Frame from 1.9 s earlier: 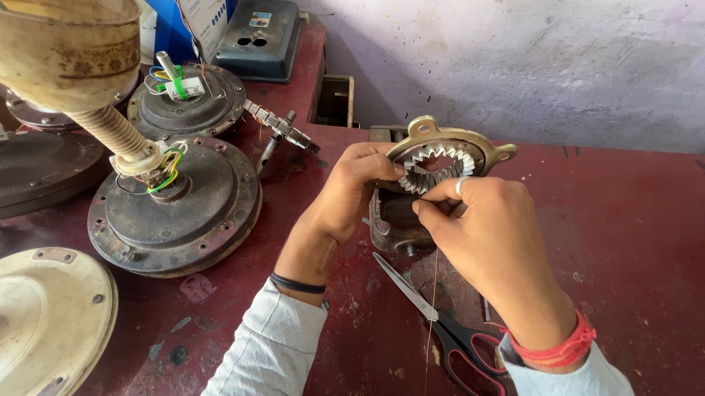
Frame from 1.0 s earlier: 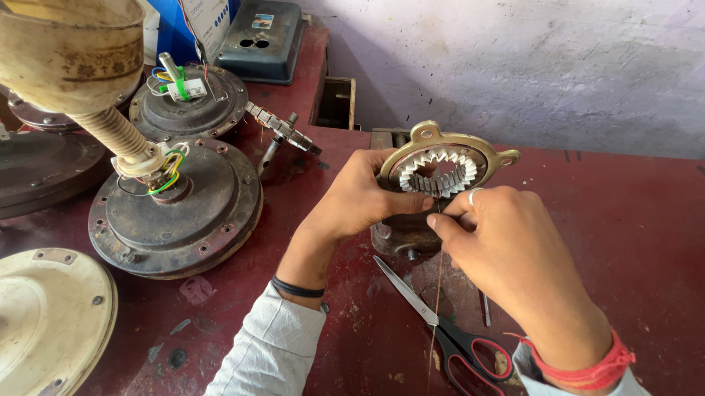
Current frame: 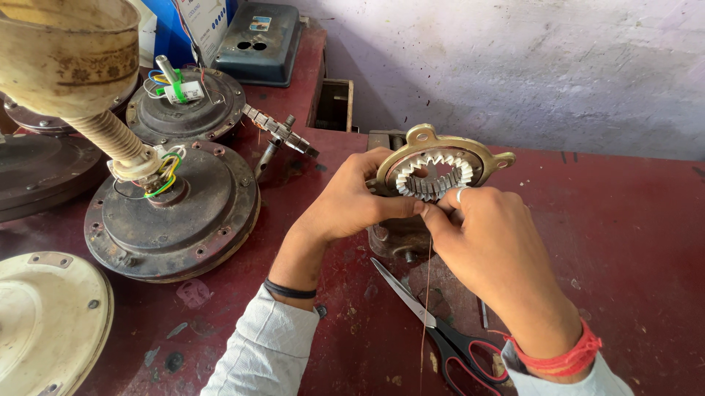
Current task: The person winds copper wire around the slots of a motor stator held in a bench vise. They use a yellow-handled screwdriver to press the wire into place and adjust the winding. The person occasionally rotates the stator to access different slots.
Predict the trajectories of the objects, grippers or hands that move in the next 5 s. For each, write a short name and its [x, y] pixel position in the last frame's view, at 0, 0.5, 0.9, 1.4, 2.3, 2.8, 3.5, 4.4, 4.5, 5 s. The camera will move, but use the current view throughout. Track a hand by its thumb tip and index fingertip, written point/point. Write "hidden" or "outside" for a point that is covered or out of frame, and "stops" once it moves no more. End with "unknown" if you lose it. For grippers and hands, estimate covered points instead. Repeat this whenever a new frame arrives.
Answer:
yellow-handled screwdriver: [483, 307] [483, 307] [483, 307] [483, 307] [483, 307] [483, 307] [508, 212] [561, 129] [562, 129] [562, 140]
thin copper wire: [430, 259] [434, 262] [435, 265] [456, 269] [443, 260] [454, 264] [444, 256] stops
left hand: [419, 211]/[422, 177] [420, 208]/[421, 171] [420, 209]/[423, 179] [419, 211]/[425, 177] [417, 200]/[427, 171] [418, 202]/[430, 159] [411, 200]/[428, 165] [414, 204]/[430, 151] [416, 202]/[428, 164] [419, 203]/[427, 164]
right hand: [426, 208]/[440, 220] [434, 201]/[440, 213] [430, 209]/[437, 221] [445, 231]/[468, 252] [431, 201]/[479, 245] [433, 205]/[469, 230] [505, 211]/[512, 226] [477, 154]/[488, 143] [476, 157]/[488, 144] [482, 162]/[495, 149]

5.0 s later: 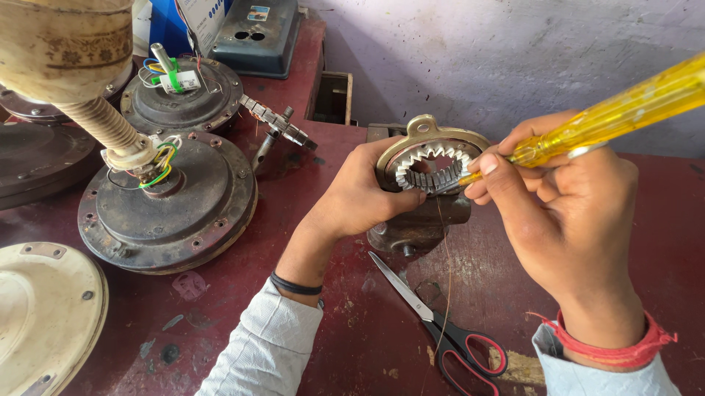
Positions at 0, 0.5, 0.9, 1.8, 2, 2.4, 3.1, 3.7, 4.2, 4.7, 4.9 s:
yellow-handled screwdriver: [575, 134] [582, 139] [601, 135] hidden hidden hidden hidden hidden hidden hidden hidden
thin copper wire: [447, 253] [447, 253] [447, 253] [450, 263] [414, 235] [407, 277] [445, 266] [480, 299] [466, 255] [454, 238] [454, 213]
left hand: [422, 199]/[431, 160] [419, 200]/[429, 158] [420, 197]/[428, 158] [428, 202]/[433, 160] [428, 203]/[429, 164] [424, 196]/[428, 161] [439, 181]/[437, 144] [444, 187]/[439, 146] [408, 290]/[451, 227] [445, 246]/[454, 227] [445, 219]/[448, 215]
right hand: [489, 157]/[503, 144] [515, 149]/[522, 146] [552, 165]/[551, 172] [436, 228]/[450, 239] [380, 332]/[394, 331] outside/[360, 379] outside [500, 284]/[502, 251] [438, 259]/[441, 242] [465, 247]/[458, 250] [460, 184]/[459, 190]

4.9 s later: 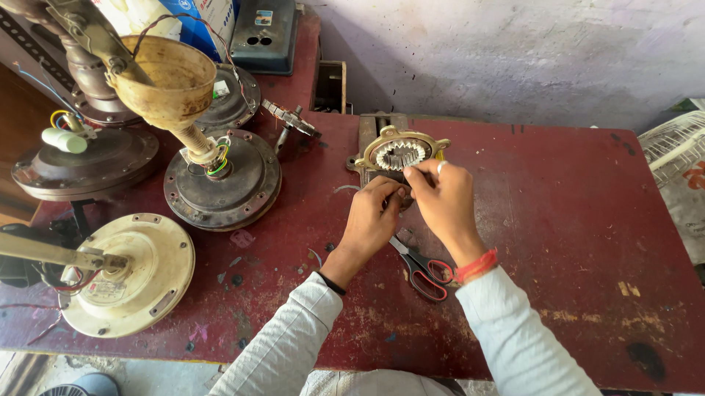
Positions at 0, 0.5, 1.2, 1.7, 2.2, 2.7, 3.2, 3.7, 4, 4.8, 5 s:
thin copper wire: [404, 187] [406, 180] [402, 155] [403, 153] [392, 165] [392, 169] [403, 200] [425, 183] [394, 179] [387, 173] [385, 173]
left hand: [401, 191]/[404, 188] [399, 182]/[398, 169] [373, 116]/[388, 144] [384, 124]/[395, 147] [376, 120]/[392, 148] [376, 115]/[389, 149] [372, 124]/[392, 149] [367, 121]/[392, 148] [366, 120]/[392, 149] [360, 117]/[389, 144] [364, 123]/[389, 151]
right hand: [408, 171]/[410, 174] [416, 176]/[417, 175] [404, 158]/[405, 164] [403, 158]/[408, 157] [393, 174]/[395, 164] [392, 178]/[395, 171] [409, 248]/[401, 250] [440, 195]/[471, 170] [385, 188]/[394, 175] [385, 178]/[388, 174] [382, 179]/[387, 173]

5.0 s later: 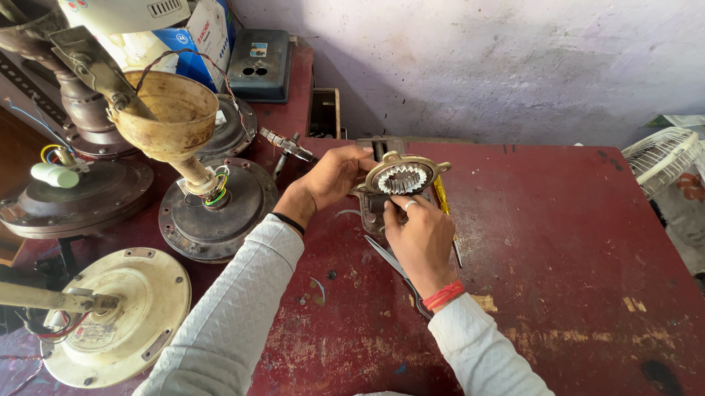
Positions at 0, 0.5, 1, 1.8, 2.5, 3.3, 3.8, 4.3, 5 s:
yellow-handled screwdriver: [444, 202] [444, 202] [444, 202] [444, 202] [444, 202] [444, 202] [444, 202] [459, 181] [443, 38]
thin copper wire: [390, 198] [418, 202] [410, 207] [414, 213] [408, 229] [412, 225] stops
left hand: [366, 149]/[392, 175] [379, 202]/[393, 180] [399, 197]/[389, 176] [399, 200]/[388, 175] [398, 199]/[393, 177] [399, 195]/[393, 163] [398, 193]/[392, 168] [404, 185]/[394, 162] [411, 191]/[401, 171]
right hand: [388, 205]/[392, 199] [421, 204]/[427, 203] [407, 214]/[411, 216] [418, 227]/[418, 236] [410, 240]/[413, 239] [405, 197]/[411, 157] [418, 196]/[422, 170] [448, 222]/[448, 225] [417, 119]/[420, 111]

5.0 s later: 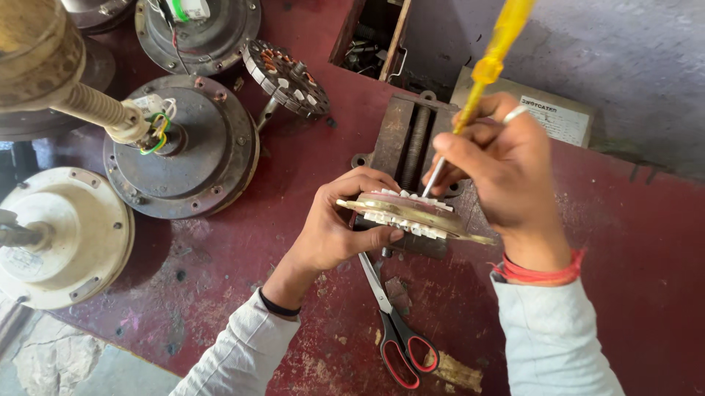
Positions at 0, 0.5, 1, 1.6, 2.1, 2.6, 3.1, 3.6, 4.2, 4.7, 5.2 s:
yellow-handled screwdriver: [483, 79] [462, 81] [445, 79] [492, 91] [439, 80] [373, 86] [541, 222] [480, 333] stops
thin copper wire: [403, 252] [403, 252] [403, 252] [403, 252] [403, 252] [403, 252] [403, 252] [403, 252] [381, 290] [367, 328] [367, 328]
left hand: [397, 238]/[395, 204] [394, 228]/[393, 191] [396, 235]/[397, 197] [396, 236]/[399, 197] [399, 237]/[400, 201] [401, 237]/[397, 197] [389, 247]/[401, 206] [387, 241]/[396, 203] [385, 244]/[390, 205] [382, 247]/[392, 208] [346, 254]/[338, 184]
right hand: [445, 137]/[458, 122] [422, 138]/[442, 125] [415, 152]/[431, 128] [442, 146]/[459, 133] [411, 150]/[427, 129] [384, 160]/[399, 136] [515, 246]/[530, 249] [426, 299]/[437, 287] [368, 332]/[370, 337] outside outside

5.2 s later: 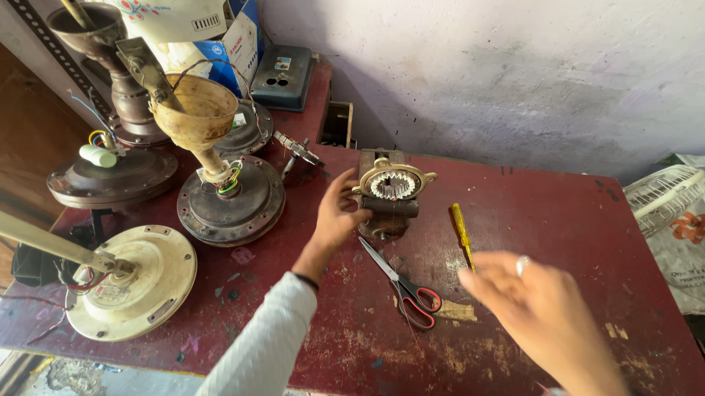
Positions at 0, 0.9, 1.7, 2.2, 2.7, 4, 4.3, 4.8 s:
thin copper wire: [395, 247] [391, 242] [395, 187] [393, 182] [392, 183] [383, 195] [384, 196] [387, 200]
left hand: [369, 215]/[356, 172] [388, 229]/[397, 216] [342, 192]/[352, 181] [365, 149]/[387, 178] [372, 160]/[380, 177] [370, 155]/[383, 175] [364, 164]/[380, 174] [388, 200]/[386, 182]
right hand: [466, 282]/[478, 268] [397, 256]/[396, 256] [397, 188]/[398, 183] [393, 184]/[396, 177] [392, 186]/[396, 181] [383, 203]/[385, 197] [382, 203]/[385, 198] [385, 209]/[386, 201]

